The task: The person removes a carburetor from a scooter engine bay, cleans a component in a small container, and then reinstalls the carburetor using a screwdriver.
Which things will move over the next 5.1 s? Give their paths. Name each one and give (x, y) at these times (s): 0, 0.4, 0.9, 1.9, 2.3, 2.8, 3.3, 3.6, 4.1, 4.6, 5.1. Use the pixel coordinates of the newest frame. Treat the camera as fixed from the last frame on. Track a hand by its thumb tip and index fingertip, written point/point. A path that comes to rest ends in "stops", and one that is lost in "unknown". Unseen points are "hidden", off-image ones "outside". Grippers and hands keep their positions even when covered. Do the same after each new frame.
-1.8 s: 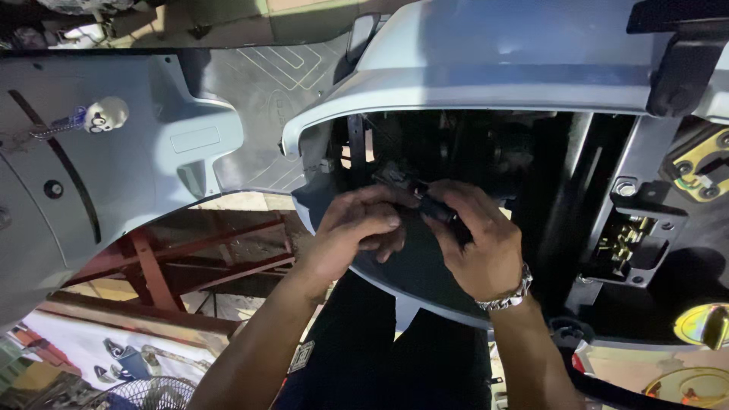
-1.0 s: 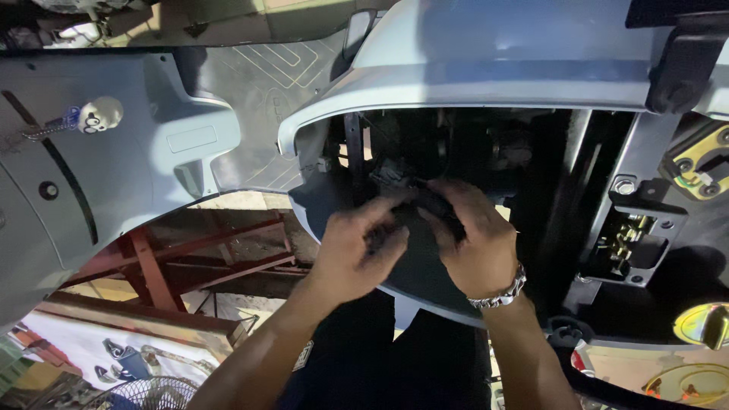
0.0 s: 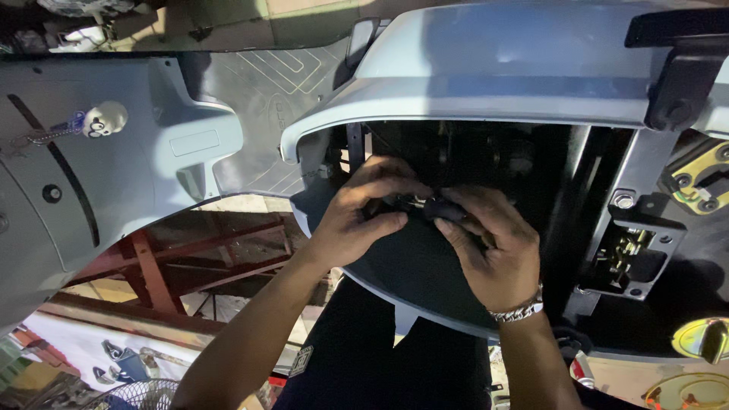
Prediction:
black automatic choke with brass needle: (444, 211) (447, 205) (459, 205) (444, 210) (457, 207) (461, 198) (441, 215) (430, 224) (434, 216) (489, 192) (492, 195)
left hand: (408, 223)/(421, 192) (407, 221)/(426, 191) (410, 228)/(444, 211) (398, 233)/(417, 191) (411, 250)/(434, 189) (413, 237)/(428, 189) (384, 226)/(420, 203) (386, 224)/(412, 204) (379, 217)/(393, 210) (379, 210)/(359, 195) (370, 210)/(395, 165)
right hand: (440, 219)/(447, 192) (445, 213)/(452, 192) (462, 206)/(461, 201) (442, 223)/(456, 206) (450, 215)/(470, 207) (475, 206)/(482, 202) (445, 226)/(457, 209) (432, 234)/(442, 214) (431, 226)/(440, 205) (480, 196)/(499, 189) (482, 195)/(503, 189)

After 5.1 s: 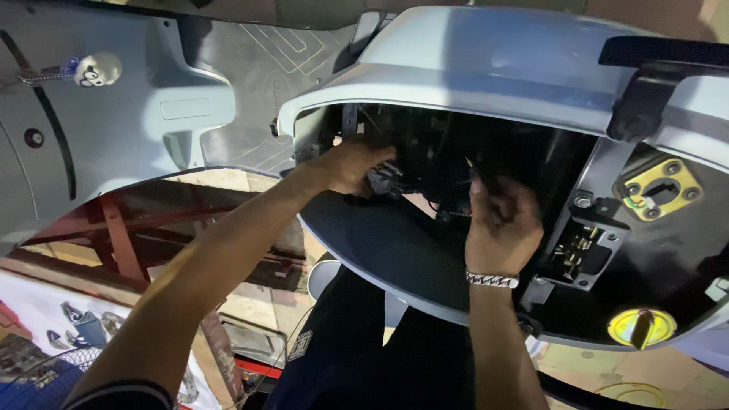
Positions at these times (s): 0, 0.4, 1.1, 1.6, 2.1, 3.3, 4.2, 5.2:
black automatic choke with brass needle: (485, 187) (484, 186) (477, 186) (433, 191) (424, 186) (429, 210) (422, 187) (422, 178)
metal carburetor: (385, 178) (393, 174) (408, 185) (390, 178) (389, 181) (393, 184) (398, 160) (404, 143)
left hand: (365, 195)/(393, 154) (382, 191)/(401, 157) (402, 164)/(416, 172) (379, 154)/(401, 159) (378, 155)/(399, 160) (388, 173)/(397, 158) (407, 118)/(418, 144) (399, 123)/(399, 111)
right hand: (476, 185)/(495, 182) (477, 189)/(496, 186) (468, 193)/(488, 184) (430, 202)/(449, 187) (422, 202)/(440, 191) (435, 192)/(424, 216) (434, 171)/(435, 167) (407, 175)/(425, 169)

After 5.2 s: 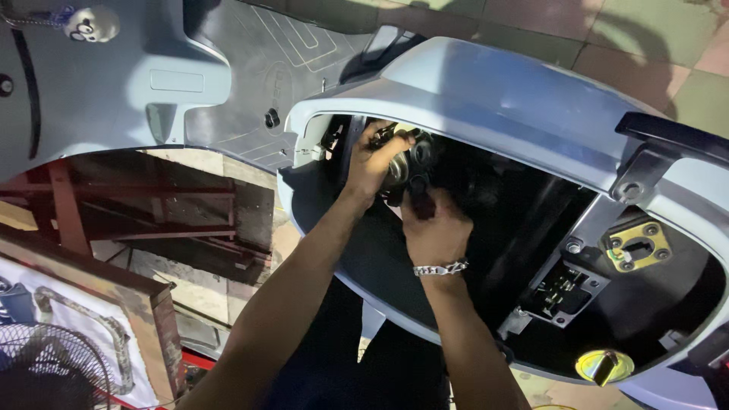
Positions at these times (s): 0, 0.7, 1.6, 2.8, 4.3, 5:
metal carburetor: (407, 159) (402, 153) (396, 156) (372, 177) (409, 155) (413, 149)
small metal screw: hidden hidden hidden hidden (353, 199) (375, 181)
left hand: (404, 139)/(404, 126) (403, 150)/(395, 131) (389, 126)/(389, 120) (368, 185)/(340, 163) (346, 206)/(344, 195) (366, 192)/(365, 180)
right hand: (405, 191)/(423, 188) (395, 198)/(415, 185) (411, 199)/(422, 189) (403, 161)/(404, 155) (439, 153)/(419, 141) (441, 155)/(420, 141)

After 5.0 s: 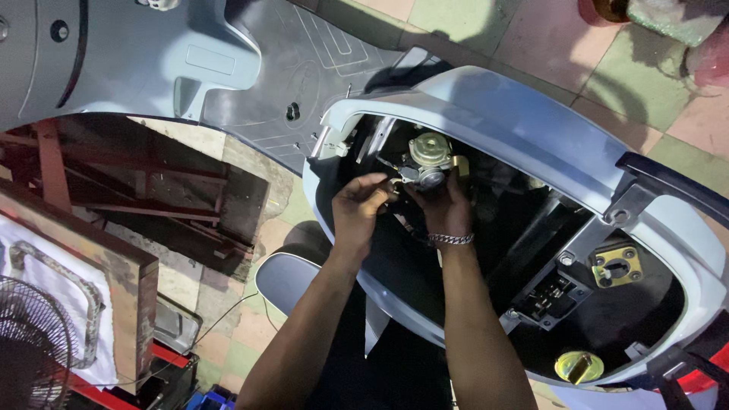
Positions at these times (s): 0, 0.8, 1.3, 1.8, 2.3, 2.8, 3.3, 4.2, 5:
blue-handled screwdriver: (347, 92) (347, 92) (347, 92) (347, 92) (347, 92) (347, 92) (347, 92) (347, 92) (340, 156)
left hand: (385, 190)/(385, 179) (391, 188)/(391, 184) (397, 200)/(394, 168) (397, 195)/(397, 166) (312, 123)/(312, 119) (313, 110)/(314, 105) (395, 190)/(393, 179) (396, 184)/(392, 178) (332, 163)/(332, 164)
right hand: (456, 171)/(438, 157) (450, 171)/(433, 157) (453, 172)/(437, 158) (448, 172)/(435, 158) (458, 170)/(442, 160) (454, 166)/(446, 158) (457, 167)/(449, 147) (451, 172)/(446, 156) (459, 168)/(449, 156)

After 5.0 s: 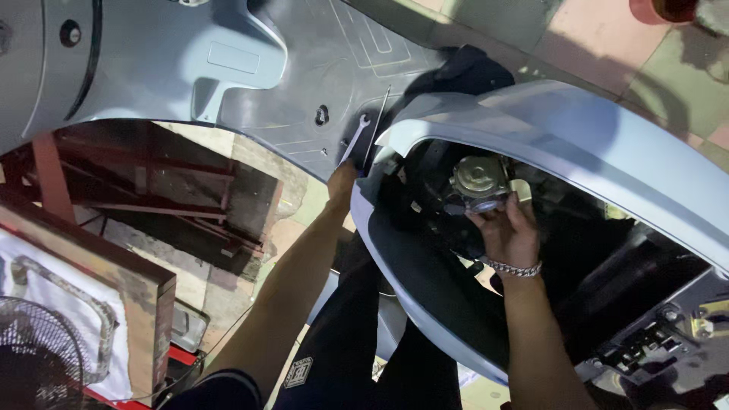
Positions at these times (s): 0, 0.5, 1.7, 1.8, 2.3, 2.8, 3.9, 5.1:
metal carburetor: (481, 184) (476, 174) (473, 180) (474, 181) (473, 186) (468, 187) (461, 184) (457, 171)
blue-handled screwdriver: (364, 163) (306, 332) (475, 395) outside outside outside outside (451, 296)
left hand: (354, 170)/(353, 170) (273, 281)/(232, 273) (387, 308)/(359, 295) (407, 331)/(385, 324) (426, 345)/(433, 348) (417, 321)/(395, 304) (427, 333)/(423, 293) (384, 258)/(383, 241)
right hand: (516, 194)/(501, 178) (506, 194)/(511, 178) (499, 195)/(498, 188) (502, 196)/(499, 188) (501, 201)/(499, 190) (496, 201)/(497, 185) (484, 197)/(483, 189) (472, 175)/(474, 174)

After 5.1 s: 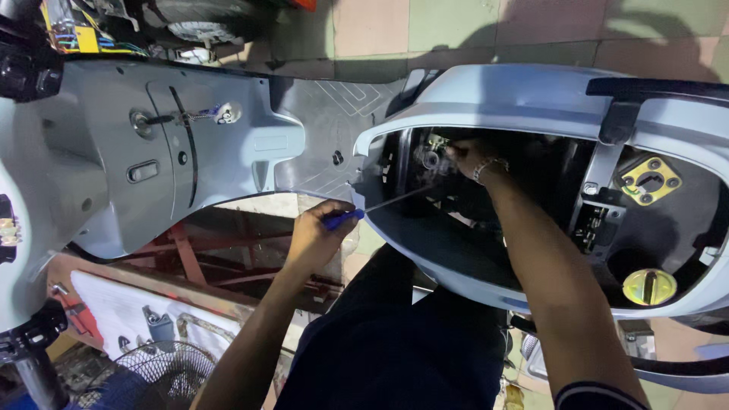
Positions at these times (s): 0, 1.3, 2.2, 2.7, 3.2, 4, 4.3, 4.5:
metal carburetor: (434, 154) (440, 165) (429, 173) (443, 155) (437, 149) stops
blue-handled screwdriver: (368, 211) (467, 214) (493, 221) (489, 209) (480, 217) (485, 218) stops
left hand: (356, 221)/(354, 210) (443, 143)/(441, 125) (449, 173)/(439, 135) (439, 140)/(432, 139) (429, 132)/(425, 139) (447, 142)/(430, 137) (447, 148)/(422, 141) (447, 147)/(421, 137)
right hand: (445, 151)/(451, 151) (463, 206)/(463, 216) (485, 242)/(484, 248) (491, 245)/(495, 231) (486, 243)/(491, 231) (491, 237)/(499, 238) (496, 237)/(511, 233) (497, 237)/(513, 236)

